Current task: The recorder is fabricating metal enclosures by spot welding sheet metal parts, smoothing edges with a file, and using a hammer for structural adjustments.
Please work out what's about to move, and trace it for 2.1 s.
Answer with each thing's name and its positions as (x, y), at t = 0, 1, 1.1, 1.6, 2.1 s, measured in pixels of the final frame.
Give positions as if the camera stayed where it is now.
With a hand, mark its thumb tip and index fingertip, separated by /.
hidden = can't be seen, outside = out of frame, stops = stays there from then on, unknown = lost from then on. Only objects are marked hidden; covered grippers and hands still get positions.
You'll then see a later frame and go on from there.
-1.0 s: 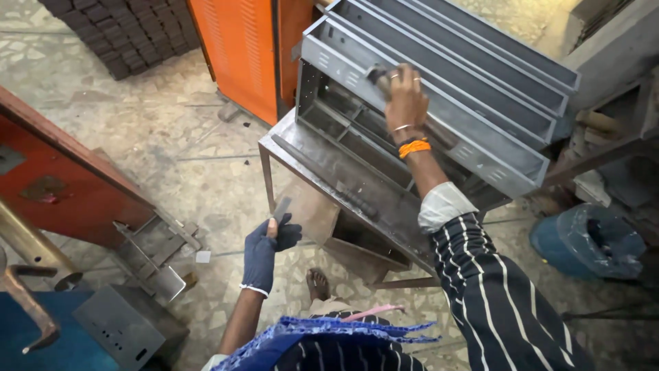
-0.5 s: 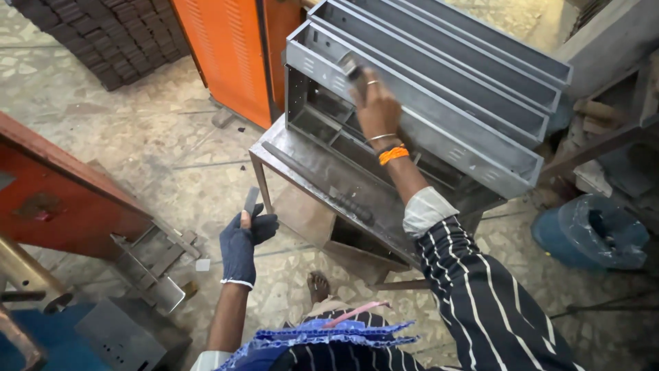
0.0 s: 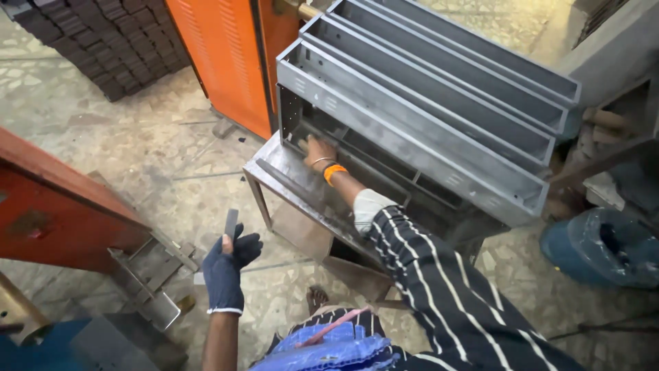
hammer with wooden handle: (317, 150) (319, 155) (321, 156) (311, 154) (302, 154)
right hand: (303, 156)/(308, 143) (315, 160)/(313, 144) (319, 167)/(320, 150) (316, 168)/(310, 150) (313, 164)/(303, 152)

